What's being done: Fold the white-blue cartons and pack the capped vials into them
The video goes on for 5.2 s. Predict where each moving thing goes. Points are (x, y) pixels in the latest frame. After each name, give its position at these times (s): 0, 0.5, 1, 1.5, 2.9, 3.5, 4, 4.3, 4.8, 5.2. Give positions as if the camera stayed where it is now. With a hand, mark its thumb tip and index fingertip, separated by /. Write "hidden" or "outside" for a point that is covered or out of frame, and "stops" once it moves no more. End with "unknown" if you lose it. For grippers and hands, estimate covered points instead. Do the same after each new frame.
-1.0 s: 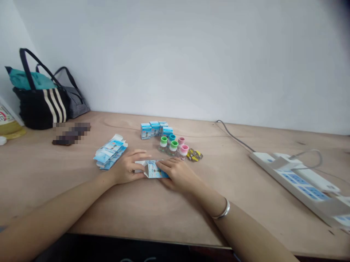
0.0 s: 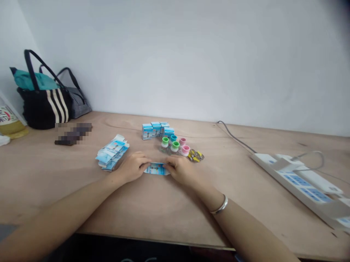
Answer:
white-blue carton: (156, 169) (130, 159) (132, 164) (132, 164) hidden hidden hidden hidden hidden hidden
white-blue carton: (147, 132) (147, 132) (147, 132) (148, 130) (155, 163) (157, 164) (157, 163) (152, 164) (153, 167) (153, 168)
blue-capped vial: hidden hidden hidden hidden hidden (157, 158) (160, 158) (164, 155) (172, 149) (166, 151)
left hand: (150, 162)/(154, 161) (127, 149)/(133, 143) (136, 143)/(138, 134) (148, 132)/(147, 123) (154, 169)/(156, 150) (153, 167)/(154, 153) (157, 167)/(157, 148) (156, 168)/(158, 150) (158, 172)/(159, 154) (158, 174)/(158, 161)
right hand: (166, 164)/(165, 166) (164, 165)/(161, 153) (158, 172)/(156, 166) (158, 174)/(155, 165) (156, 162)/(157, 158) (162, 157)/(160, 156) (163, 161)/(161, 160) (166, 164)/(162, 167) (179, 146)/(178, 149) (169, 146)/(168, 146)

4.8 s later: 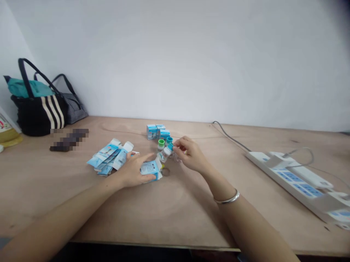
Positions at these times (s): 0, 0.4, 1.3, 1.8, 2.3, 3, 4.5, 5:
white-blue carton: (149, 170) (149, 171) (148, 174) (148, 172) (157, 173) (158, 168) (156, 172) (153, 173)
key ring with yellow tag: (165, 170) (165, 170) (189, 167) (190, 156) stops
left hand: (155, 175)/(155, 157) (154, 177)/(155, 163) (145, 181)/(153, 161) (144, 179)/(150, 163) (150, 171)/(157, 162) (149, 170)/(151, 159) (136, 167)/(140, 174) (154, 187)/(156, 169)
right hand: (174, 148)/(173, 151) (165, 148)/(164, 149) (194, 169)/(195, 172) (189, 151)/(193, 152) (155, 170)/(153, 159) (159, 168)/(156, 158) (160, 179)/(154, 167) (154, 183)/(152, 169)

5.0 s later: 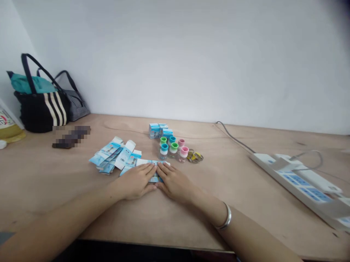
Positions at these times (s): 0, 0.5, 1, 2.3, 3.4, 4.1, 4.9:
white-blue carton: (155, 172) (158, 167) (156, 170) (131, 167) hidden hidden hidden
white-blue carton: (154, 130) (154, 130) (154, 130) (151, 130) (157, 169) (156, 169) (149, 171)
green-capped vial: hidden hidden hidden hidden (158, 165) (157, 163) (175, 160)
left hand: (156, 187)/(158, 169) (151, 162)/(159, 156) (150, 161)/(153, 159) (151, 132)/(150, 124) (155, 173)/(154, 153) (153, 171)/(154, 155) (155, 175)/(160, 159)
right hand: (156, 182)/(155, 168) (166, 161)/(166, 162) (164, 164)/(163, 157) (158, 176)/(159, 173) (166, 151)/(167, 147) (164, 165)/(161, 162) (181, 155)/(183, 157)

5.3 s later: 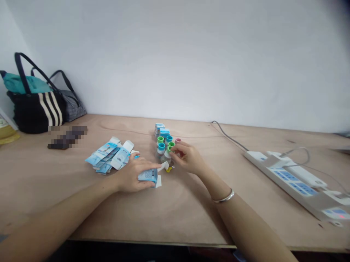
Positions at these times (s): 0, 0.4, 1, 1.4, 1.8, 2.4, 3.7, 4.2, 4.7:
white-blue carton: (148, 175) (148, 177) (148, 176) (156, 175) (154, 174) (153, 171) (155, 168) (153, 175) (123, 149)
key ring with yellow tag: (170, 168) (170, 168) (183, 168) (192, 166) stops
left hand: (153, 182)/(161, 166) (152, 183)/(158, 171) (141, 179)/(158, 169) (151, 182)/(160, 177) (147, 168)/(148, 162) (141, 171)/(149, 160) (145, 167)/(145, 168) (147, 167)/(149, 167) (121, 151)/(122, 142)
right hand: (172, 152)/(173, 154) (169, 158)/(171, 153) (189, 172)/(191, 171) (180, 151)/(187, 157) (154, 182)/(159, 172) (153, 178)/(156, 170) (164, 168)/(162, 166) (161, 170)/(163, 168) (163, 171)/(165, 169)

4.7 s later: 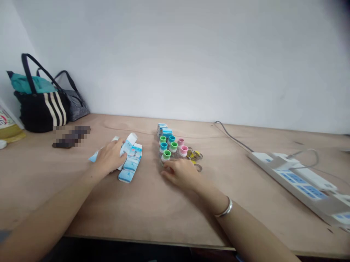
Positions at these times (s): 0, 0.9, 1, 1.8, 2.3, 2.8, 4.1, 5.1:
white-blue carton: (162, 128) (162, 128) (162, 128) (162, 128) (162, 128) (156, 122) (160, 164) (156, 171)
white-blue carton: (167, 133) (167, 133) (167, 133) (167, 133) (167, 132) (161, 130) (158, 149) (158, 149)
blue-capped vial: (163, 148) (152, 141) stops
green-capped vial: (166, 156) (168, 152) (166, 151) (165, 142) stops
left hand: (124, 150)/(125, 142) (152, 141)/(156, 136) (150, 139)/(154, 135) (161, 134)/(172, 129) (162, 136)/(166, 128) (155, 132)/(160, 119) (156, 167)/(155, 158) (154, 174)/(157, 155)
right hand: (166, 171)/(168, 169) (160, 176)/(159, 157) (159, 173)/(159, 155) (156, 170)/(158, 160) (156, 169)/(159, 159) (155, 168)/(159, 158) (159, 165)/(161, 154) (167, 167)/(165, 167)

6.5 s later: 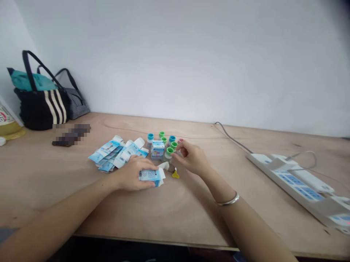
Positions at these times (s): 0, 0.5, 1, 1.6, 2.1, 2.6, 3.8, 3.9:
white-blue carton: (150, 175) (154, 169) (155, 173) (155, 169) (159, 172) (158, 174) stops
key ring with yellow tag: (174, 172) (188, 180) (191, 154) stops
left hand: (154, 185)/(160, 170) (155, 176)/(162, 164) (150, 184)/(155, 159) (149, 180)/(150, 162) (147, 165)/(155, 163) (149, 177)/(157, 166) (148, 182)/(150, 172) (147, 179)/(149, 169)
right hand: (173, 155)/(176, 153) (188, 175)/(188, 177) (191, 152)/(194, 155) (159, 177)/(154, 159) (162, 183)/(157, 165) (162, 181)/(157, 167) (164, 184)/(155, 167) (165, 183)/(156, 166)

